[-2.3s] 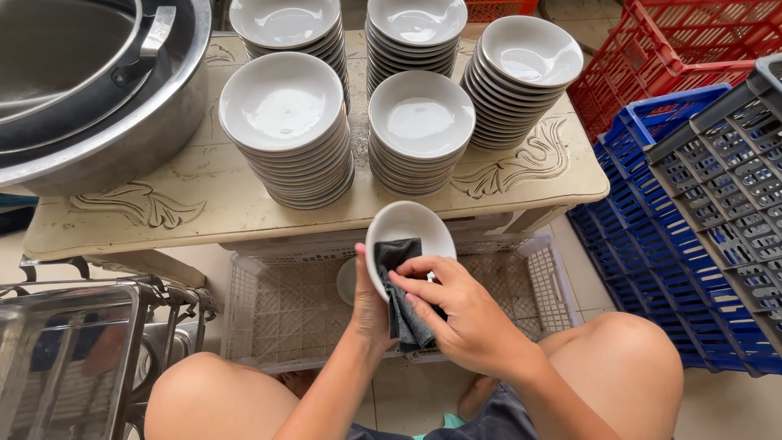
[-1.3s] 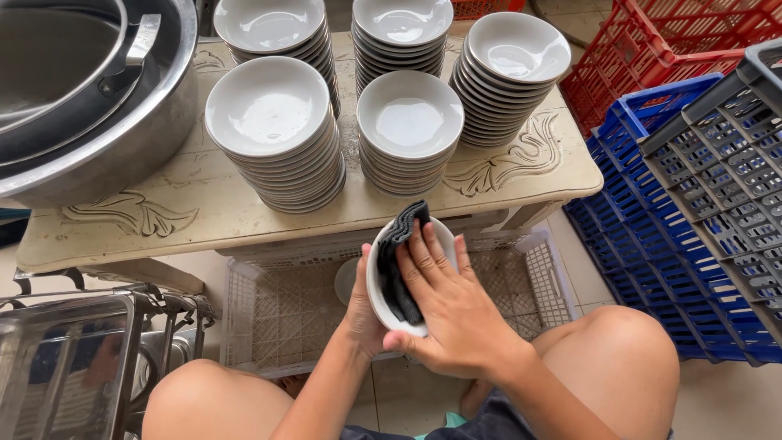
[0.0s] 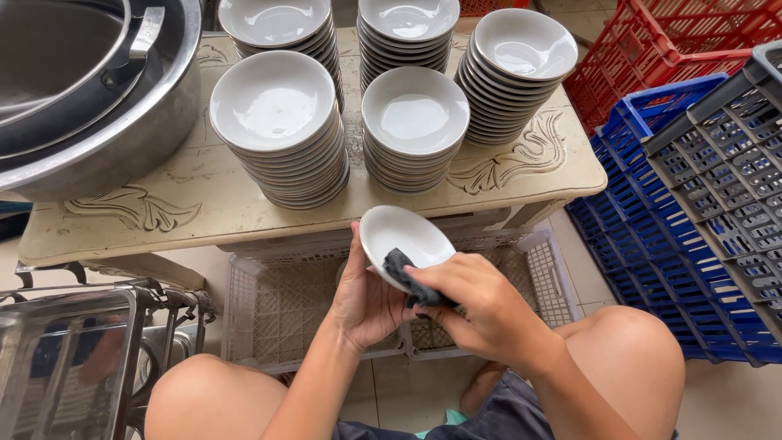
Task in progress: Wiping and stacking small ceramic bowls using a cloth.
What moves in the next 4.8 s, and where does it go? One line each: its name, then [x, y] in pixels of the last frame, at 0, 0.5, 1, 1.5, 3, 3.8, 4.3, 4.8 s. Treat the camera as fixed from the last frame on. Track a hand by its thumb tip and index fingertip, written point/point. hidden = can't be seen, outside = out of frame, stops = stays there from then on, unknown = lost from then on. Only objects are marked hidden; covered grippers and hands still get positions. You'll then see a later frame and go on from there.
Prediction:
small white ceramic bowl: [407, 249] [427, 273] [408, 281] [401, 287] [399, 255] [398, 260] [385, 264] [408, 312]
dark grey cloth: [413, 281] [479, 256] [436, 265] [403, 280] [401, 282] [426, 267] [391, 279] [447, 297]
left hand: [353, 225]/[424, 245] [374, 232]/[408, 251] [363, 231]/[392, 244] [378, 244]/[395, 263] [339, 218]/[369, 229] [341, 221]/[377, 226] [330, 236]/[354, 235] [408, 265]/[411, 299]
right hand: [423, 316]/[406, 277] [494, 226]/[466, 234] [463, 282]/[421, 235] [411, 283]/[388, 238] [395, 301]/[386, 261] [443, 271]/[433, 218] [393, 300]/[389, 247] [435, 257]/[440, 296]

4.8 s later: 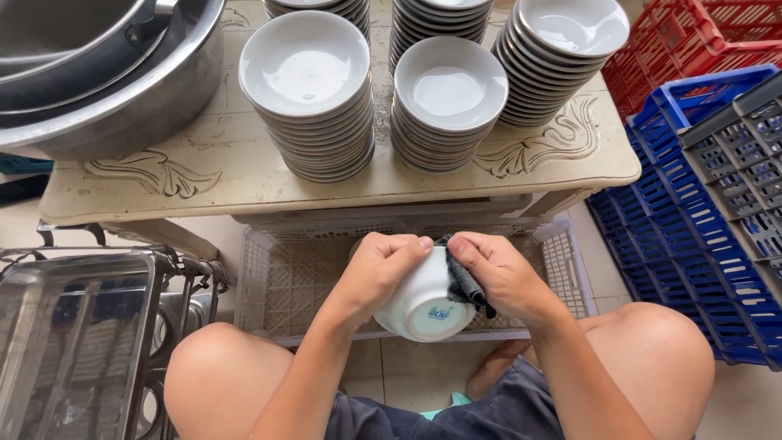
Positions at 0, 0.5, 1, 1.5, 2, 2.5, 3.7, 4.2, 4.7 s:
small white ceramic bowl: [423, 291] [427, 240] [426, 285] [420, 279] [413, 239] [386, 250] [362, 265] [362, 275] [364, 243]
dark grey cloth: [464, 279] [473, 253] [456, 276] [451, 275] [414, 256] [431, 237] [375, 274] [377, 275] [378, 249]
left hand: [426, 243]/[426, 279] [366, 203]/[401, 231] [422, 234]/[417, 271] [410, 226]/[421, 260] [386, 218]/[390, 228] [348, 251]/[346, 235] [340, 278]/[339, 271] [352, 283]/[345, 276] [360, 255]/[350, 255]
right hand: [454, 237]/[457, 277] [491, 206]/[457, 224] [439, 241]/[449, 277] [439, 251]/[442, 276] [400, 261]/[415, 243] [433, 217]/[439, 219] [372, 269]/[386, 265] [375, 270]/[383, 265] [374, 237]/[387, 233]

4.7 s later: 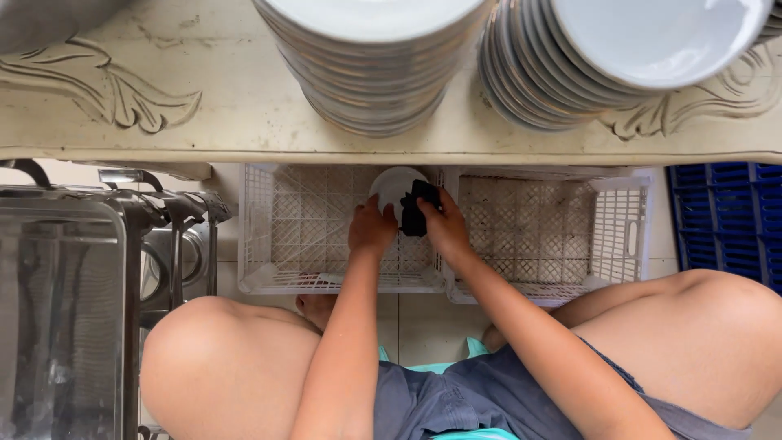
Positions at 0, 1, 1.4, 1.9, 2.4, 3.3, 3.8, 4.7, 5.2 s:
small white ceramic bowl: [398, 196] hidden hidden hidden [455, 224] stops
dark grey cloth: [418, 208] [604, 310] [601, 298] [579, 310] [594, 254] [618, 276] [583, 264] [563, 336] [560, 336]
left hand: [389, 203]/[375, 197] [591, 287]/[588, 268] [647, 261]/[649, 246] [641, 283]/[637, 269] [636, 342]/[613, 354] [616, 386]/[609, 380] [574, 378]/[570, 373] [612, 305]/[640, 291] [585, 301]/[590, 299]
right hand: [417, 196]/[429, 185] [639, 285]/[587, 221] [576, 295]/[563, 263] [587, 280]/[556, 230] [643, 262]/[585, 216] [657, 262]/[580, 237] [603, 252]/[572, 200] [593, 259]/[527, 246] [582, 266]/[511, 259]

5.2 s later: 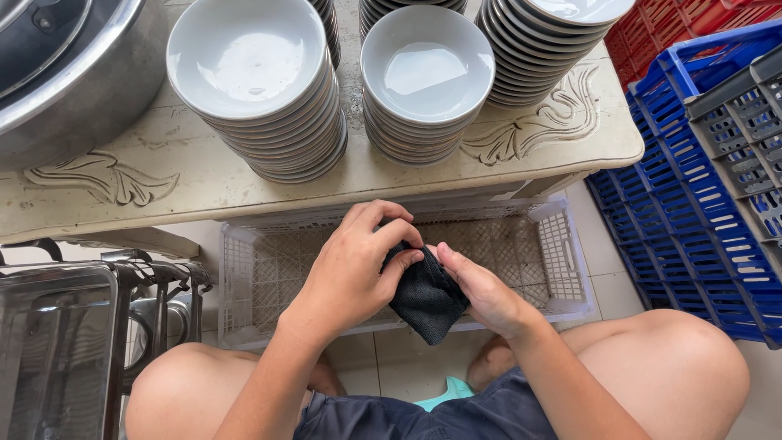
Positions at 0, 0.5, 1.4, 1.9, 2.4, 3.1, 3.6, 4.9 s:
small white ceramic bowl: [426, 65] [426, 65] [426, 65] [433, 46] [439, 23] [449, 20] [456, 32] [415, 211]
dark grey cloth: [428, 292] [424, 281] [522, 151] [514, 111] [518, 102] [517, 102] [519, 111] [488, 214]
left hand: [415, 252]/[415, 249] [419, 237]/[398, 216] [391, 130]/[361, 96] [404, 112]/[368, 70] [403, 100]/[369, 51] [396, 99]/[374, 47] [394, 112]/[373, 53] [365, 229]/[374, 197]
right hand: [443, 247]/[406, 256] [425, 273]/[408, 263] [519, 117]/[527, 85] [493, 74]/[503, 51] [496, 64]/[514, 41] [496, 61]/[517, 46] [501, 64]/[522, 59] [490, 248]/[513, 162]

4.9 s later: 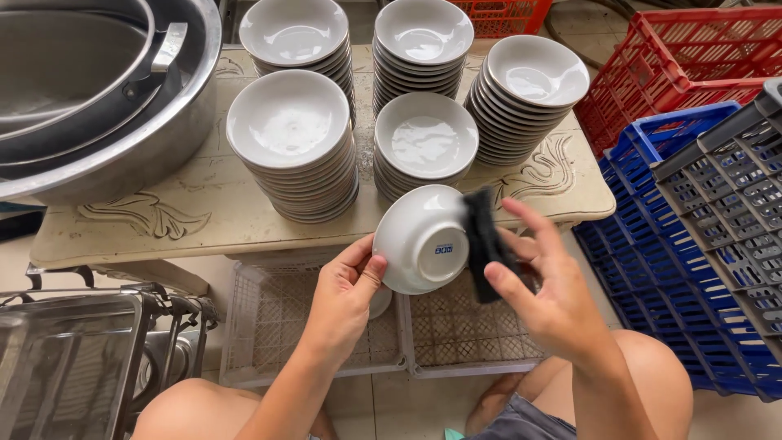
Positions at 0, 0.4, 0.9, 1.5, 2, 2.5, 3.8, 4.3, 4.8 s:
small white ceramic bowl: [424, 240] [435, 270] [424, 255] [430, 270] [408, 237] [420, 242] [418, 237] [398, 270] [371, 269]
dark grey cloth: [484, 244] [467, 267] [405, 270] [453, 255] [439, 251] [452, 254] [472, 243] [393, 301] [386, 296]
left hand: [380, 256]/[388, 231] [402, 288]/[413, 259] [397, 291]/[407, 276] [399, 291]/[412, 259] [358, 264]/[374, 243] [373, 271]/[391, 246] [365, 255]/[380, 238] [366, 252]/[398, 261] [323, 234]/[366, 241]
right hand: [486, 271]/[504, 204] [478, 270]/[470, 216] [406, 298]/[391, 261] [462, 252]/[450, 207] [444, 269]/[450, 222] [466, 264]/[450, 223] [483, 251]/[485, 188] [375, 318]/[384, 289] [406, 312]/[385, 285]

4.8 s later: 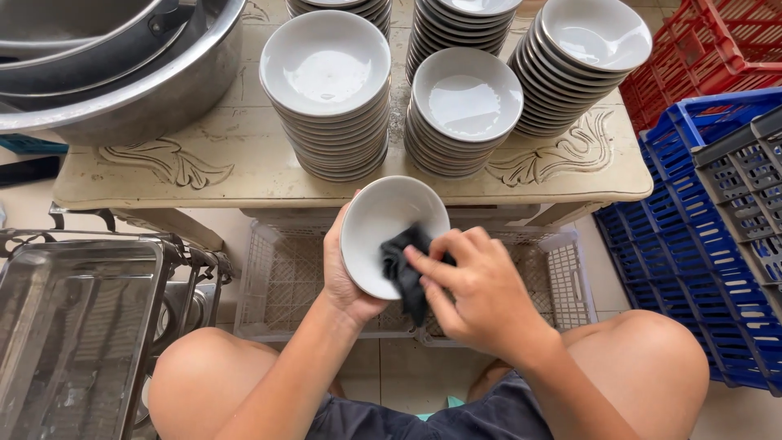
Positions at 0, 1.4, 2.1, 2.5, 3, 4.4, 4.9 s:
small white ceramic bowl: [395, 237] [401, 243] [419, 255] [419, 254] [405, 248] [422, 259] [421, 253]
dark grey cloth: [409, 266] [420, 244] [443, 266] [437, 271] [415, 241] [419, 271] [490, 217]
left hand: [345, 196]/[390, 207] [368, 197]/[406, 215] [392, 204]/[422, 222] [384, 205]/[416, 223] [366, 204]/[412, 216] [400, 204]/[441, 218] [393, 209]/[420, 225]
right hand: [429, 285]/[408, 255] [424, 247]/[418, 219] [445, 244]/[436, 243] [435, 258]/[430, 256] [405, 280]/[404, 221] [423, 244]/[438, 240] [479, 216]/[488, 216]

